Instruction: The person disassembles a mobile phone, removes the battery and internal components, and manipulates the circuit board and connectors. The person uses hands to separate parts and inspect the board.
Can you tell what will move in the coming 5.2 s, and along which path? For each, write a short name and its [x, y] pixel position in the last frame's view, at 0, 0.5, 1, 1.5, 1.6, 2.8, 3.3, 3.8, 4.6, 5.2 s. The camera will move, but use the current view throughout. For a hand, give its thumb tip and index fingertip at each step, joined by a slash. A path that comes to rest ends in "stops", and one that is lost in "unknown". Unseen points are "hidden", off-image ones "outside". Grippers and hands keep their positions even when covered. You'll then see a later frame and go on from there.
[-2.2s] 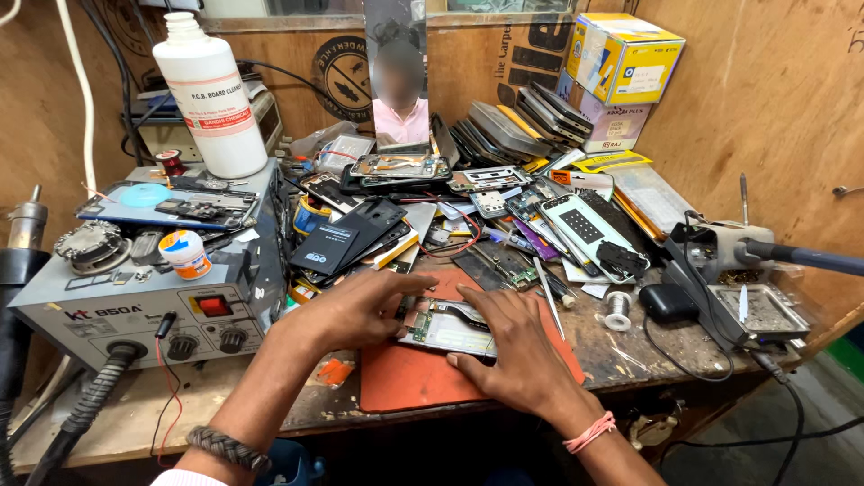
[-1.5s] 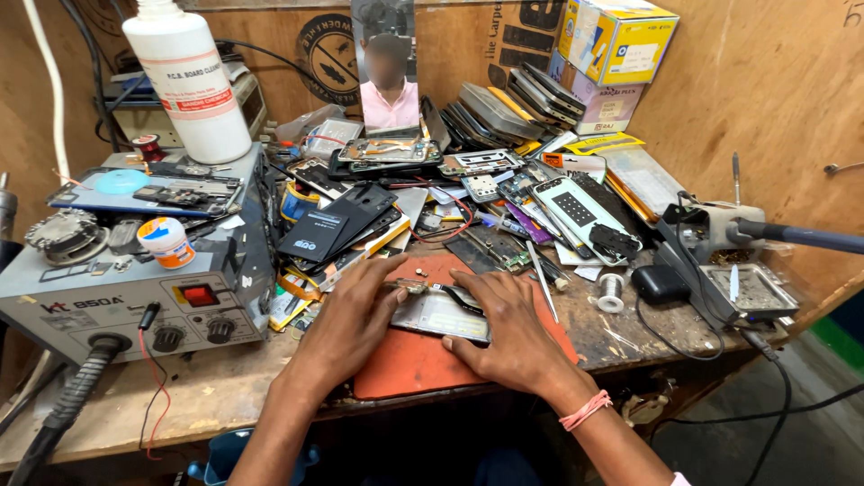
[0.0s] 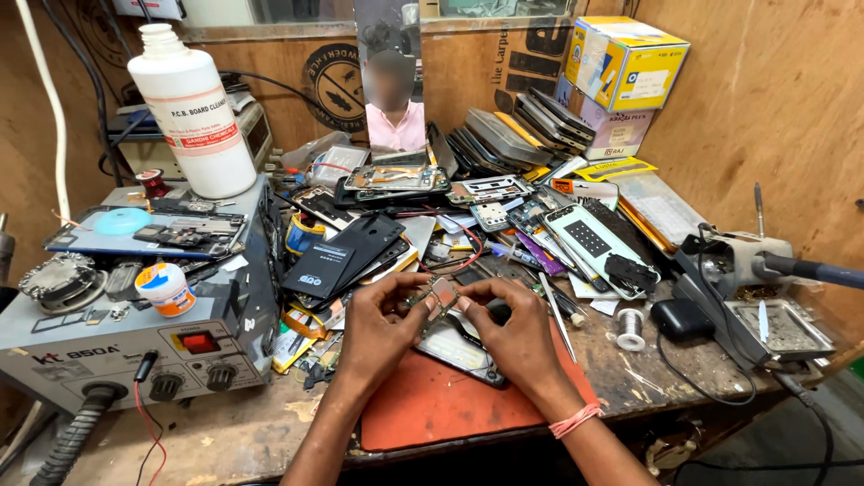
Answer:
opened phone chassis with black flex cable: [456, 344] [448, 339] [446, 337] [441, 337] [441, 338] [445, 331] [448, 323] [449, 308] [451, 308] [459, 301]
green circuit board with copper shields: [435, 297] [408, 287] [375, 275] [360, 279] [367, 286] [416, 309] [419, 302] [425, 284] [431, 262] [451, 255]
left hand: [433, 302]/[430, 284] [407, 282]/[404, 272] [373, 274]/[356, 253] [349, 280]/[340, 256] [350, 278]/[357, 258] [415, 307]/[417, 288] [420, 300]/[417, 285] [419, 293]/[414, 268] [422, 283]/[427, 266] [428, 286]/[430, 262]
right hand: [458, 302]/[462, 292] [463, 304]/[455, 289] [477, 291]/[486, 259] [464, 317]/[472, 310] [474, 310]/[476, 292] [428, 363]/[458, 299] [433, 352]/[458, 286] [433, 336]/[466, 278] [471, 278]/[461, 259] [484, 265]/[472, 259]

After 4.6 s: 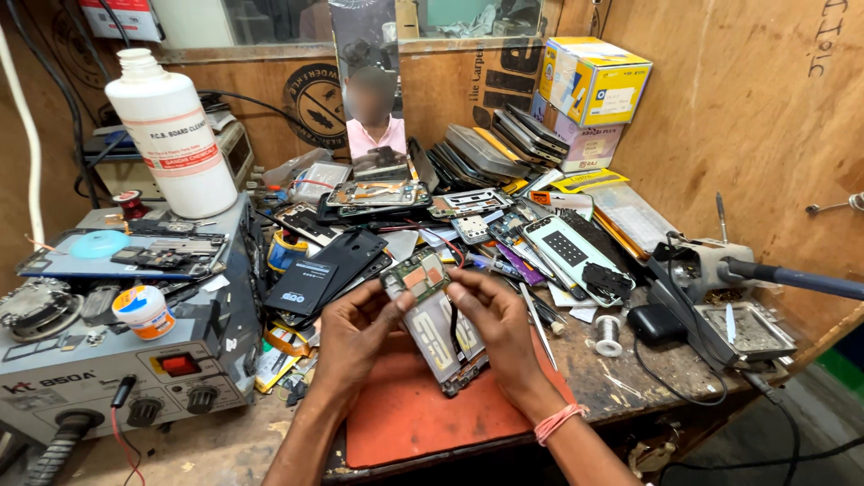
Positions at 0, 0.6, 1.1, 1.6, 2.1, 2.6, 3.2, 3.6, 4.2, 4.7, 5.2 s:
green circuit board with copper shields: [416, 278] [435, 270] stops
left hand: [408, 299]/[412, 282] [413, 302]/[416, 278] [411, 298]/[416, 280] [412, 300]/[412, 281] [417, 273]/[418, 258] [429, 276]/[436, 270] [426, 277]/[435, 268] [424, 278]/[433, 271] [416, 273]/[425, 268] [414, 271]/[423, 268] [423, 276]/[430, 273]
right hand: [455, 293]/[445, 274] [467, 279]/[456, 274] [463, 281]/[447, 275] [460, 283]/[446, 276] [460, 283]/[446, 274] [467, 280]/[453, 270] [463, 283]/[447, 273] stops

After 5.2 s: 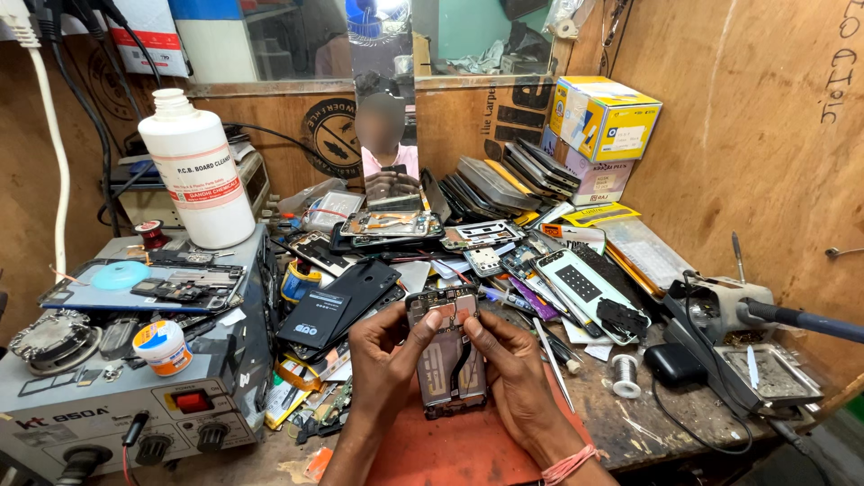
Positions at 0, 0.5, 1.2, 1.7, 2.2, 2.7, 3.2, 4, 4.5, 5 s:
left hand: [435, 318]/[442, 315] [433, 318]/[438, 313] [419, 329]/[439, 323] [431, 323]/[440, 310] stops
right hand: [473, 327]/[456, 317] [473, 326]/[457, 316] [478, 322]/[464, 312] [482, 320]/[466, 309] [481, 320]/[466, 309] [475, 323]/[462, 313] [462, 333]/[460, 314] [469, 327]/[463, 316] [469, 328]/[461, 316] [470, 345]/[458, 316]

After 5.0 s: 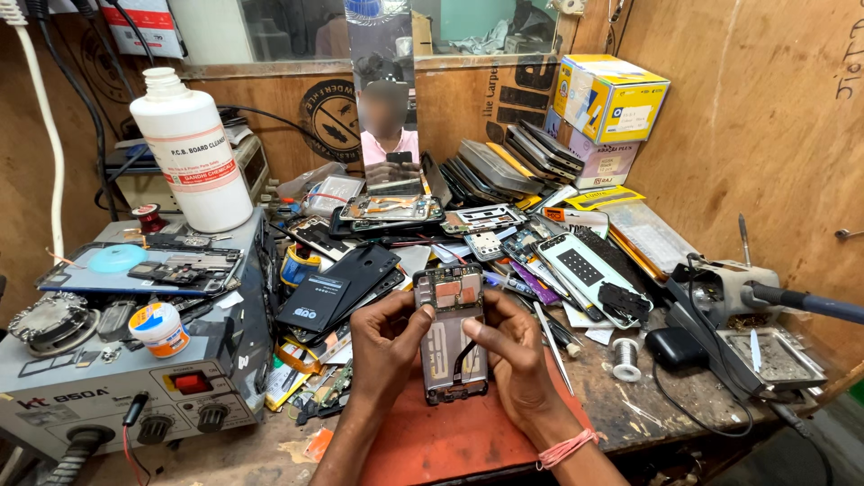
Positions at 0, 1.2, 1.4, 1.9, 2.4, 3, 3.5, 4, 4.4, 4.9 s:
opened phone chassis with black flex cable: [452, 335] [454, 336] [453, 336] [454, 336] [450, 336] [434, 324] [428, 321] [422, 321] [432, 347] [444, 363]
green circuit board with copper shields: [448, 289] [451, 290] [451, 290] [451, 288] [444, 288] [415, 278] [408, 275] [396, 275] [391, 317] [404, 334]
left hand: [430, 308]/[439, 308] [432, 311]/[441, 305] [432, 311]/[441, 303] [439, 308]/[444, 302] [438, 305]/[441, 300] [407, 290]/[413, 292] [404, 286]/[408, 293] [391, 287]/[396, 288] [392, 289]/[394, 291] [426, 316]/[406, 319]
right hand: [470, 328]/[459, 298] [476, 312]/[464, 301] [475, 311]/[463, 300] [482, 304]/[467, 299] [488, 302]/[461, 303] [464, 323]/[446, 306] [464, 331]/[453, 302] [464, 325]/[457, 312] [471, 331]/[456, 319] [484, 353]/[467, 334]

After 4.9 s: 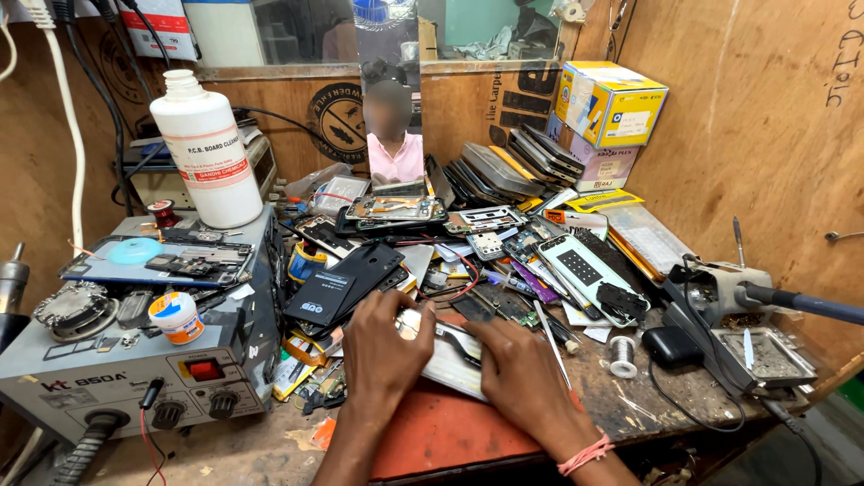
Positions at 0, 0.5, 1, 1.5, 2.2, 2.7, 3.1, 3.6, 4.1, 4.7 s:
opened phone chassis with black flex cable: [445, 354] [455, 372] stops
green circuit board with copper shields: [408, 325] [416, 347] [427, 358] hidden hidden hidden hidden hidden hidden hidden
left hand: [429, 309]/[409, 312] [435, 331]/[420, 337] [443, 352]/[441, 344] [444, 339]/[441, 336] [423, 342]/[436, 335] [409, 342]/[427, 337] [414, 343]/[427, 342] [422, 347]/[434, 345] [447, 353]/[438, 345] [440, 349]/[432, 345]
right hand: [484, 345]/[468, 327] [480, 353]/[464, 341] [474, 352]/[464, 334] [465, 357]/[468, 339] [493, 349]/[487, 344] [493, 344]/[486, 339] [490, 351]/[483, 345] [490, 354]/[485, 352] [491, 355]/[484, 354] [486, 344]/[485, 334]

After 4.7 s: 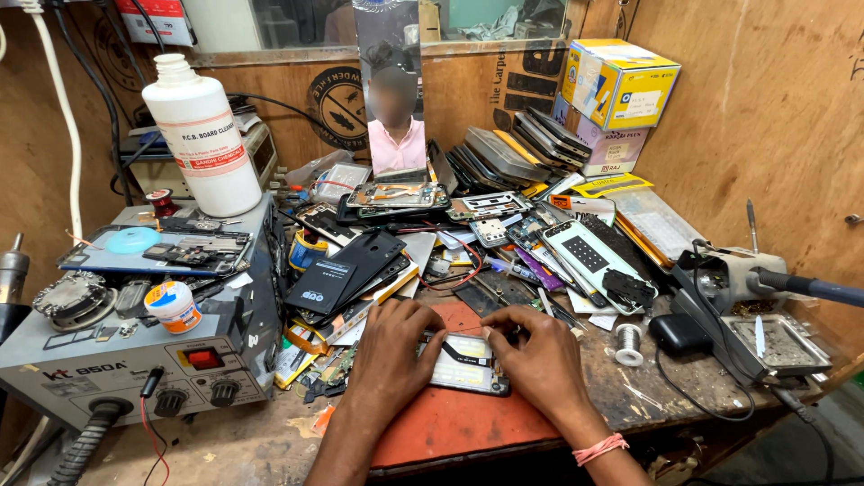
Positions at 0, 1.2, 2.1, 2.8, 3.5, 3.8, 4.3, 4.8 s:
left hand: [442, 337]/[433, 333] [441, 337]/[439, 330] [432, 338]/[432, 327] [430, 338]/[435, 335] [436, 349]/[460, 338] stops
right hand: [488, 332]/[488, 323] [494, 324]/[492, 316] [496, 335]/[494, 330] [497, 337]/[492, 333] [497, 341]/[492, 340] [508, 330]/[494, 337] [525, 327]/[502, 341] [526, 326]/[503, 346]

